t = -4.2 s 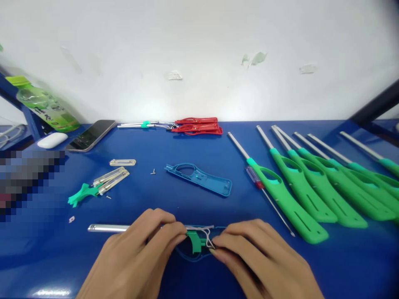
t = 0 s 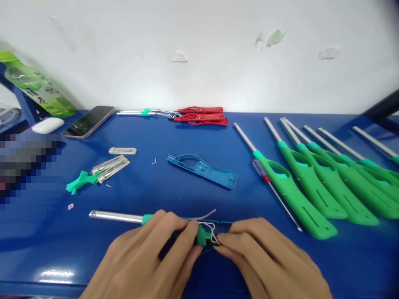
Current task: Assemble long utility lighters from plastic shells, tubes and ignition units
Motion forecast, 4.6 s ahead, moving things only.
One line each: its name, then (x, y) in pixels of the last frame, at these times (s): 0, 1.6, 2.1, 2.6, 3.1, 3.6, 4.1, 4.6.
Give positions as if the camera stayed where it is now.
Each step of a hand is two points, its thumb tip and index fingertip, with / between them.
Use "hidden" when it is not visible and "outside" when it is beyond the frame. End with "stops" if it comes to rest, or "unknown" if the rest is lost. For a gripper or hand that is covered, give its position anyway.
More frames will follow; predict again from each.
blue lighter body with metal tube: (204, 236) (204, 236) (204, 237) (199, 237) (192, 237) (197, 236) stops
left hand: (181, 249)/(200, 230) (190, 256)/(202, 232) (191, 251)/(200, 232) (155, 237)/(182, 229) (153, 229)/(177, 225) (152, 228)/(179, 226) (152, 229)/(179, 226) (153, 232)/(179, 229)

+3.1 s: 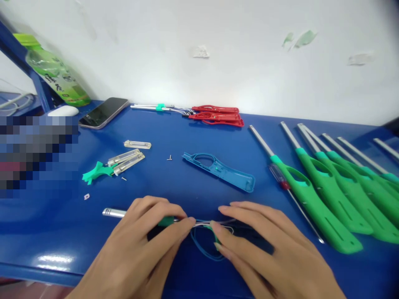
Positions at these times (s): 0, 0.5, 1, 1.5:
right hand: (228, 244)/(212, 228) (243, 231)/(222, 220) (245, 259)/(222, 229) (245, 233)/(224, 237)

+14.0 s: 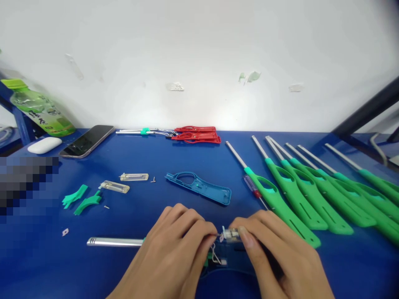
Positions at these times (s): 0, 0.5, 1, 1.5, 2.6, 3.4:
clear fuel tank: (236, 235) (236, 233) (235, 234) (232, 236) (231, 237) (229, 240)
left hand: (205, 234)/(218, 243) (204, 231)/(217, 240) (204, 232)/(217, 240) (202, 233)/(217, 245) (201, 229)/(215, 237) (196, 234)/(214, 237)

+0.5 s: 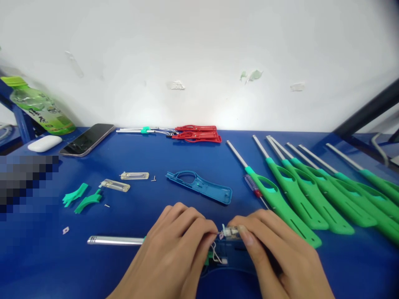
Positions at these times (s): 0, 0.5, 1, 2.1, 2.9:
clear fuel tank: (236, 233) (236, 233) (233, 235) (232, 236) (230, 239)
left hand: (205, 230)/(217, 239) (205, 231)/(217, 239) (202, 232)/(217, 244) (202, 228)/(215, 236) (197, 233)/(215, 236)

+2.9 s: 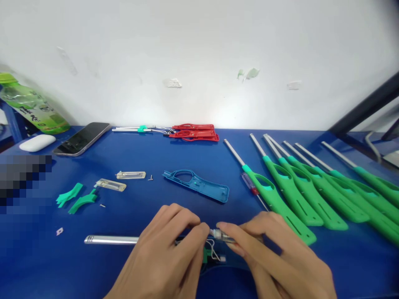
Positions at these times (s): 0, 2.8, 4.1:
blue lighter body with metal tube: (212, 253) (214, 251) (201, 262)
blue plastic shell cover: (198, 185) (198, 185) (225, 241)
clear fuel tank: (227, 237) (237, 248) hidden
right hand: (243, 237)/(221, 228) (244, 239)/(236, 233) (239, 252)/(226, 219)

